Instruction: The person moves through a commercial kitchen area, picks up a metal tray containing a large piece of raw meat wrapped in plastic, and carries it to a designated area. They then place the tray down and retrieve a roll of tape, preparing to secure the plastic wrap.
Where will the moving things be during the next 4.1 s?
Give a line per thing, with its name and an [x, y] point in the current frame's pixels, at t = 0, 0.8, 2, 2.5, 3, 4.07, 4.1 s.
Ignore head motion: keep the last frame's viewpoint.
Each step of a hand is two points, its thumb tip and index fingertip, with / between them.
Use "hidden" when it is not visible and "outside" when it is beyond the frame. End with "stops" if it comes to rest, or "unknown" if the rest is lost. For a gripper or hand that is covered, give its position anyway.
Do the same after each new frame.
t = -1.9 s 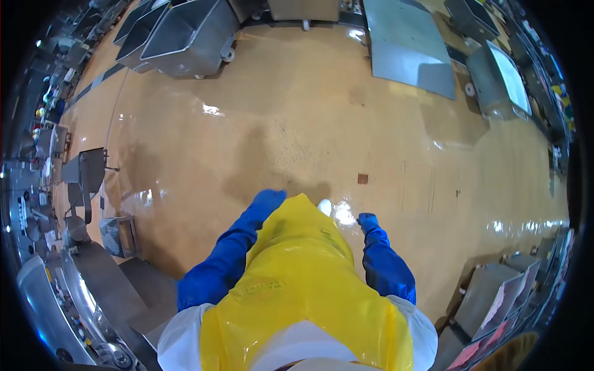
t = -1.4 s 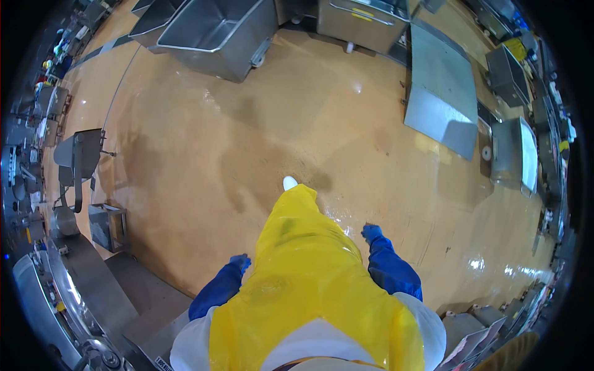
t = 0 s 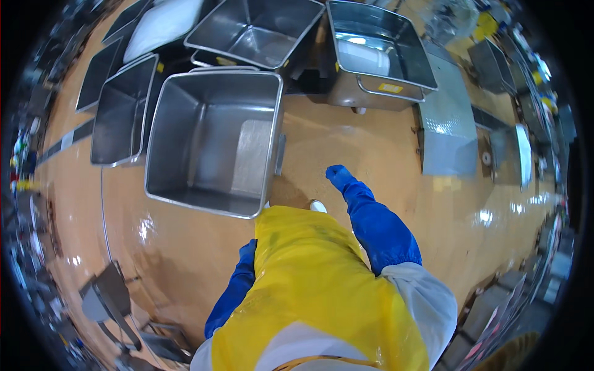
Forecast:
left hand: [256, 240]/[257, 246] [233, 207]/[229, 216] [366, 208]/[358, 204] [383, 198]/[375, 197] [372, 207]/[365, 200] [372, 211]/[363, 211] [373, 212]/[365, 212]
right hand: [327, 173]/[327, 175] [321, 237]/[320, 241] [319, 273]/[315, 275] [371, 279]/[366, 278] [370, 281]/[364, 281] [382, 270]/[376, 273] [382, 270]/[377, 273]

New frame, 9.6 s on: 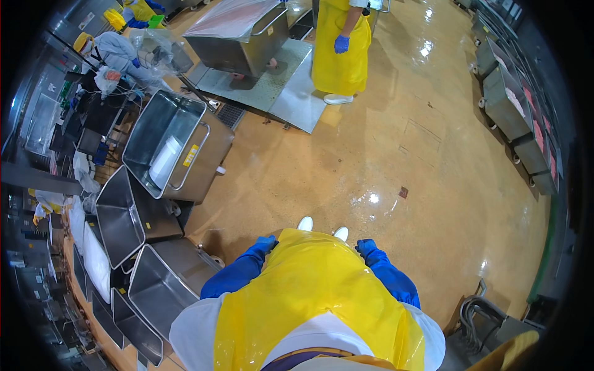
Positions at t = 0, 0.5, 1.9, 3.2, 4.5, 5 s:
left hand: [273, 237]/[277, 244] [275, 236]/[278, 243] [269, 236]/[275, 244] [296, 175]/[331, 175] [319, 210]/[321, 211] [266, 237]/[265, 243]
right hand: [356, 241]/[356, 247] [357, 242]/[357, 246] [360, 234]/[360, 237] [323, 177]/[323, 150] [310, 196]/[315, 190] [330, 214]/[335, 212]

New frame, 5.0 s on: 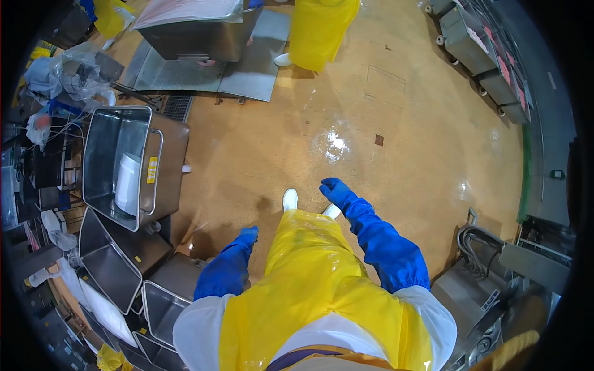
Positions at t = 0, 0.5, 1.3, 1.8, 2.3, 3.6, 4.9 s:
steel meat cart fully covered with plastic film: [198, 25] [198, 25] [198, 25] [198, 25] [427, 158] [397, 263] [404, 274]
left hand: [257, 227]/[258, 233] [285, 209]/[287, 212] [308, 249]/[307, 250] [318, 278]/[319, 277] [333, 294]/[334, 293] [360, 318]/[364, 312] [419, 320]/[419, 313]
right hand: [320, 188]/[323, 184] [338, 168]/[339, 164] [374, 204]/[373, 206] [404, 201]/[404, 198] [431, 205]/[437, 190] [404, 305]/[404, 302] [448, 253]/[445, 250]

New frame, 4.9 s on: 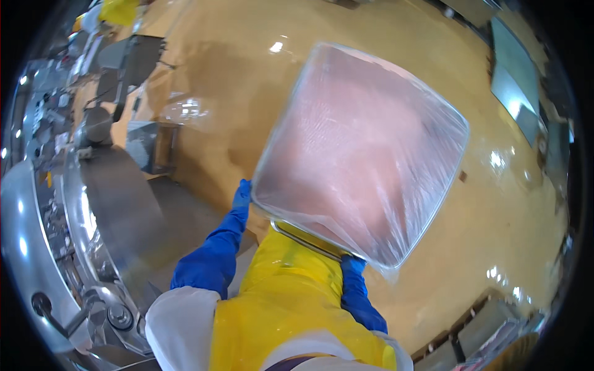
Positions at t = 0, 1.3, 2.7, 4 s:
steel meat cart fully covered with plastic film: [357, 156] [356, 96] [255, 1] outside
left hand: [243, 182]/[253, 186] [280, 171]/[286, 179] [223, 60]/[236, 68] [161, 15]/[170, 18]
right hand: [345, 254]/[349, 249] [418, 174]/[417, 172] [333, 17]/[335, 20] outside

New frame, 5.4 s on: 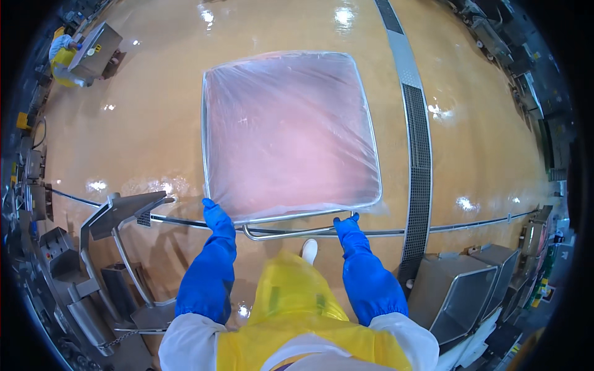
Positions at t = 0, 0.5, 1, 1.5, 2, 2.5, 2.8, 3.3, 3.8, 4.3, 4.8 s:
steel meat cart fully covered with plastic film: [290, 137] [275, 68] [279, 35] [286, 34] [286, 11] outside outside outside outside hidden hidden
left hand: [205, 201]/[215, 206] [204, 109]/[214, 121] [214, 55]/[221, 64] [177, 58]/[174, 61] [169, 43]/[170, 49] [182, 22]/[182, 29] [181, 4]/[185, 10] outside outside outside outside
right hand: [335, 222]/[358, 215] [329, 149]/[350, 143] [318, 108]/[341, 107] [290, 80]/[299, 83] [249, 48]/[256, 52] [233, 35]/[237, 39] outside outside outside stops

